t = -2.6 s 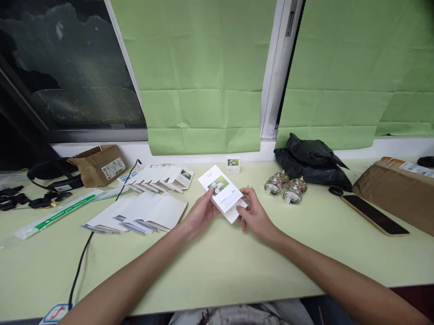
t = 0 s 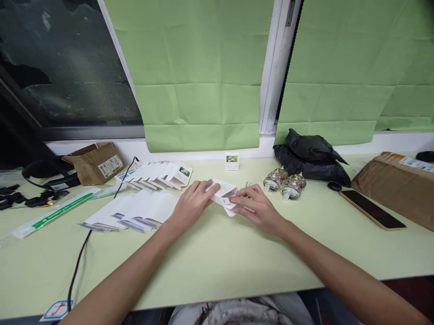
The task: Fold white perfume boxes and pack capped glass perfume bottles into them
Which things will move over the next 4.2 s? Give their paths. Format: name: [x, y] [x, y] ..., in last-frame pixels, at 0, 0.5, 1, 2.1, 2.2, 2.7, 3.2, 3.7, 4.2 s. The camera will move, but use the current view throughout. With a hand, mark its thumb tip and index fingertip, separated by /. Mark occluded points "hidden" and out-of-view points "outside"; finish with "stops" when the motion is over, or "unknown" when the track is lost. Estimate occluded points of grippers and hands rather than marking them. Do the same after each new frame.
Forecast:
flat white perfume box with green flower picture: [222, 191] [222, 185] [207, 173] [226, 187] [225, 187] [223, 190] [198, 174] [193, 173] [191, 172]
plain white folded cardboard insert: hidden hidden [228, 223] [230, 236] stops
left hand: [210, 195]/[220, 187] [209, 192]/[210, 185] [202, 178]/[206, 183] [228, 198]/[226, 190] [225, 195]/[225, 188] [217, 188]/[221, 186] [199, 167]/[192, 164] [192, 168]/[188, 161] [198, 184]/[199, 181]
right hand: [238, 208]/[229, 201] [259, 187]/[250, 187] [239, 203]/[231, 202] [230, 212]/[235, 191] [230, 213]/[234, 191] [237, 199]/[235, 202] [238, 202]/[234, 199] [240, 203]/[234, 199] [238, 206]/[233, 207]

